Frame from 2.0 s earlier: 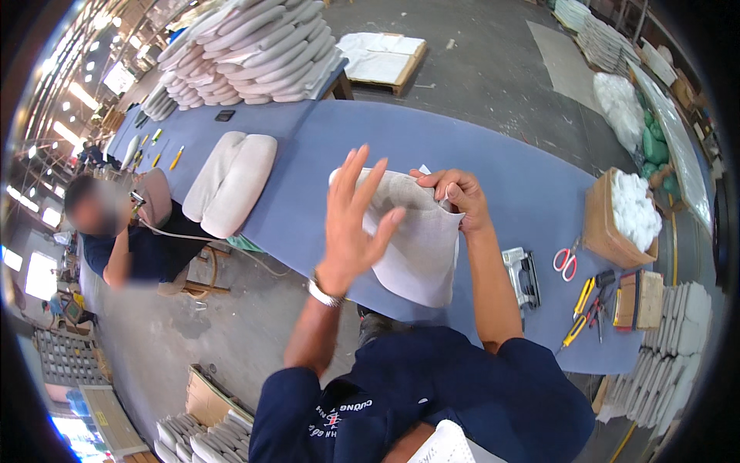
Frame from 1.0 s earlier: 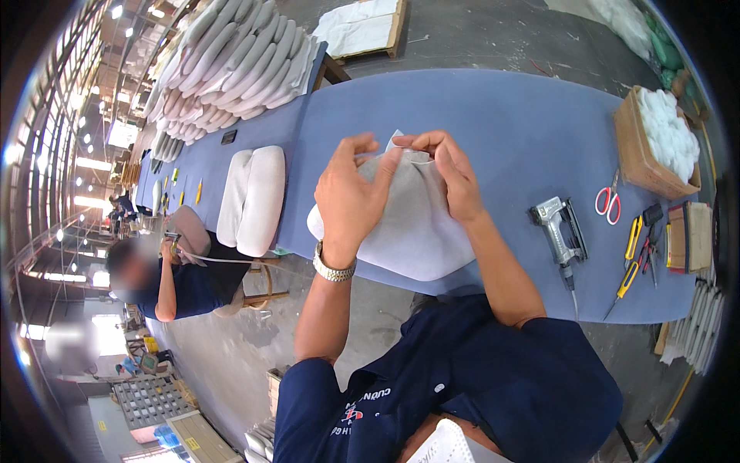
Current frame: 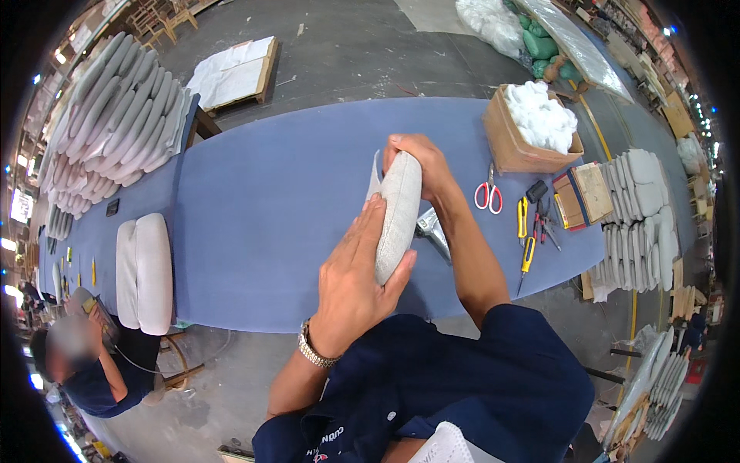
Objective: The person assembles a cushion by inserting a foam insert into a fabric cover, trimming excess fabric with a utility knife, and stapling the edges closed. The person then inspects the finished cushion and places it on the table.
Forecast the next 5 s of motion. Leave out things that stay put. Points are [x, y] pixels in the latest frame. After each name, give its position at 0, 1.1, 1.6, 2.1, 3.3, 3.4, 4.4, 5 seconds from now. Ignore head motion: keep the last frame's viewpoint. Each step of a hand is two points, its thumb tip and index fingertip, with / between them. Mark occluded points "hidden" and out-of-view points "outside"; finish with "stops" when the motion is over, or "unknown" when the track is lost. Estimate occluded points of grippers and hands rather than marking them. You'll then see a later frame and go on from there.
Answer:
light grey fabric-covered cushion: [395, 218] [417, 216] [306, 258] [253, 302] [263, 251] [259, 251] [285, 276] [258, 265]
left hand: [408, 256]/[374, 200] [385, 305]/[359, 278] [251, 320]/[220, 291] [199, 242]/[195, 246] [191, 158]/[202, 172] [165, 192]/[180, 201] [292, 322]/[304, 319] [275, 268]/[251, 249]
right hand: [394, 135]/[390, 166] [461, 122]/[445, 126] [402, 161]/[384, 162] [286, 292]/[261, 261] [311, 263]/[306, 223] [330, 246]/[328, 220] [239, 173]/[237, 189] [252, 200]/[242, 190]

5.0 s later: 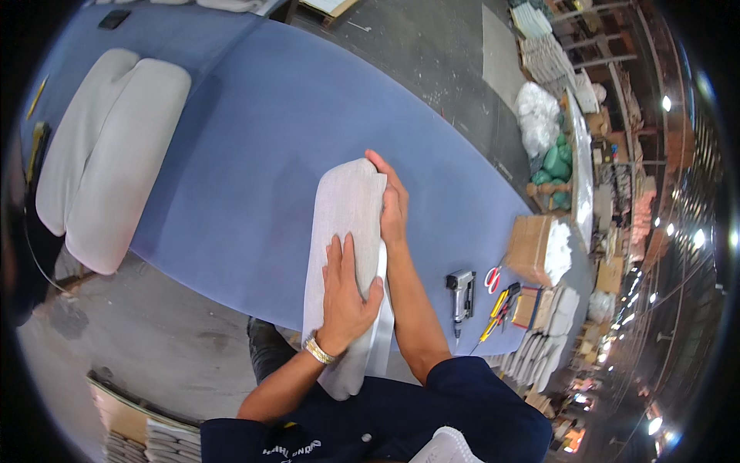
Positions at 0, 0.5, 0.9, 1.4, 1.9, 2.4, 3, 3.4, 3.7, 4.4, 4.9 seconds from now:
light grey fabric-covered cushion: [347, 266] [362, 253] [356, 244] [329, 272] [320, 284] [321, 261] [323, 245] [322, 236] [320, 234] [357, 255] [370, 232]
left hand: [373, 283]/[343, 239] [353, 210]/[350, 167] [334, 204]/[335, 174] [321, 209]/[316, 180] [280, 193]/[286, 182] [272, 229]/[288, 204] [304, 239]/[321, 231] [313, 254]/[333, 261] [323, 265]/[335, 275] [322, 182]/[313, 162] [361, 196]/[346, 164]
right hand: [385, 186]/[370, 157] [362, 190]/[364, 168] [354, 175]/[358, 171] [344, 170]/[340, 169] [298, 165]/[293, 167] [310, 193]/[307, 198] [321, 195]/[318, 199] [329, 222]/[326, 228] [329, 237]/[333, 244] [356, 236]/[354, 230] [456, 307]/[471, 290]

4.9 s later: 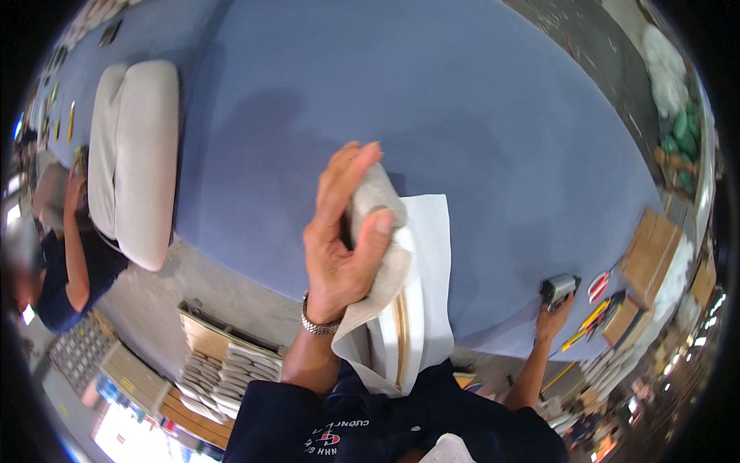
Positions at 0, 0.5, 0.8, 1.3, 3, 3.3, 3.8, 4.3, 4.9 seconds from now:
light grey fabric-covered cushion: [391, 284] [391, 285] [380, 276] [366, 270] [392, 283] [399, 276] [384, 352] outside [231, 416]
silver pneumatic staple gun: [558, 292] [560, 263] [498, 276] [485, 275] [469, 242] [450, 242] [531, 265] [515, 295] [515, 295]
left hand: [387, 216]/[366, 155] [408, 228]/[390, 152] [405, 231]/[390, 149] [407, 230]/[393, 138] [418, 111]/[418, 148] [389, 85]/[408, 125] unknown
right hand: [548, 303]/[571, 289] [537, 270]/[543, 226] [479, 284]/[455, 202] [481, 288]/[439, 198] [472, 244]/[421, 161] [477, 256]/[433, 173] [520, 262]/[533, 238] [528, 267]/[537, 236] [184, 392]/[204, 335]

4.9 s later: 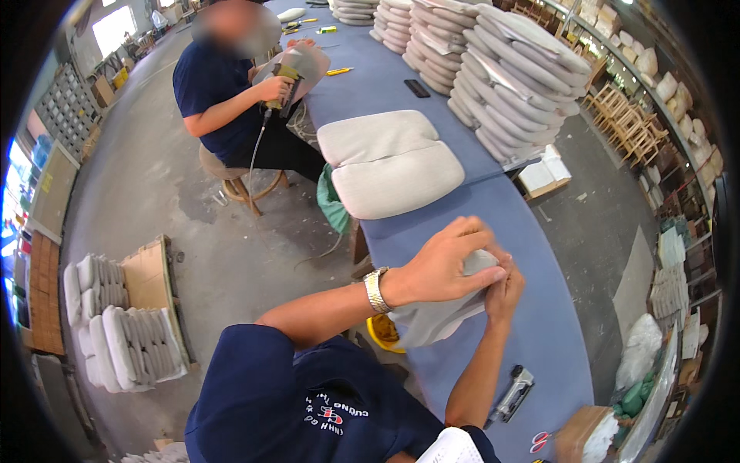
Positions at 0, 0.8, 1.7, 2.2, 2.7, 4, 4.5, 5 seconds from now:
light grey fabric-covered cushion: [449, 301] [414, 302] [447, 284] [506, 308] [511, 319] [553, 318] [541, 323] [454, 295]
left hand: [501, 285]/[486, 267] [378, 314]/[387, 270] [438, 295]/[438, 250] [491, 328]/[507, 281] [525, 342]/[541, 311] [560, 334]/[566, 293] [542, 348]/[558, 307] [421, 304]/[419, 292]
right hand: [508, 257]/[486, 261] [498, 300]/[481, 298] [505, 263]/[494, 259] [570, 287]/[548, 280] [572, 304]/[559, 307] [605, 272]/[576, 270] [577, 287]/[554, 279] [512, 299]/[498, 308]

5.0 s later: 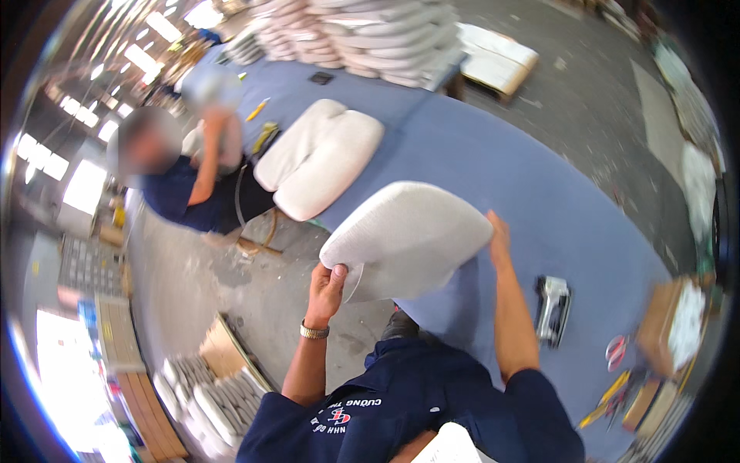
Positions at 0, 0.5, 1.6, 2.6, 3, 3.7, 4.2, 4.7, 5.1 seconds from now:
light grey fabric-covered cushion: [405, 240] [406, 251] [465, 251] [453, 280] [463, 288] [468, 290] [465, 281] stops
left hand: [344, 265]/[353, 254] [329, 275]/[342, 266] [460, 321]/[432, 262] [445, 239]/[438, 257] [456, 254]/[448, 266] [468, 238]/[465, 226] [490, 216]/[496, 200] [491, 209]/[492, 202] [495, 210]/[496, 205]
right hand: [494, 211]/[485, 227] [515, 222]/[505, 209] [468, 267]/[470, 250] [473, 267]/[479, 286] [477, 293]/[472, 306] [508, 212]/[511, 229] [511, 211]/[497, 222] [503, 207]/[503, 223] [502, 207]/[499, 223]

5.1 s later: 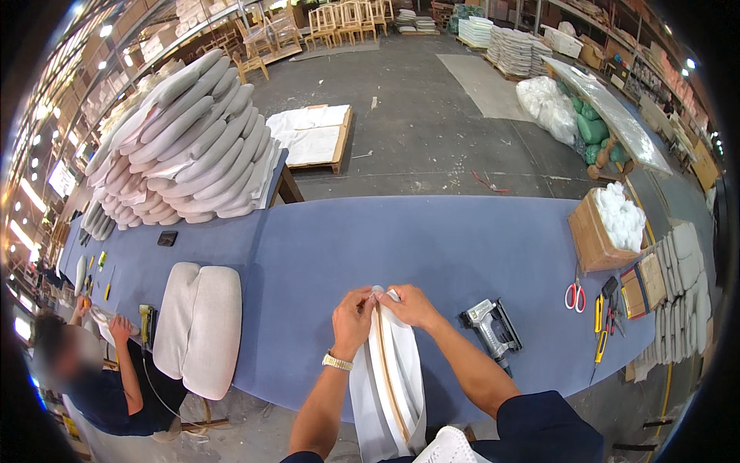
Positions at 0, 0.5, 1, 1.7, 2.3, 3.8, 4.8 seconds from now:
light grey fabric-covered cushion: [387, 373] [394, 373] [390, 365] [397, 370] [393, 361] [405, 341] [390, 371]
silver pneumatic staple gun: [491, 329] [491, 329] [491, 329] [491, 329] [489, 332] [453, 295] [415, 286]
left hand: [373, 299]/[372, 292] [381, 296]/[386, 295] [375, 310]/[381, 317] [397, 283]/[402, 272] [391, 282]/[393, 266] [420, 308]/[420, 269] [409, 268]/[415, 281]
right hand: [378, 293]/[386, 305] [380, 297]/[389, 308] [376, 328]/[395, 339] [394, 325]/[396, 326] [469, 346]/[481, 321] [442, 310]/[434, 277] [418, 301]/[408, 277]

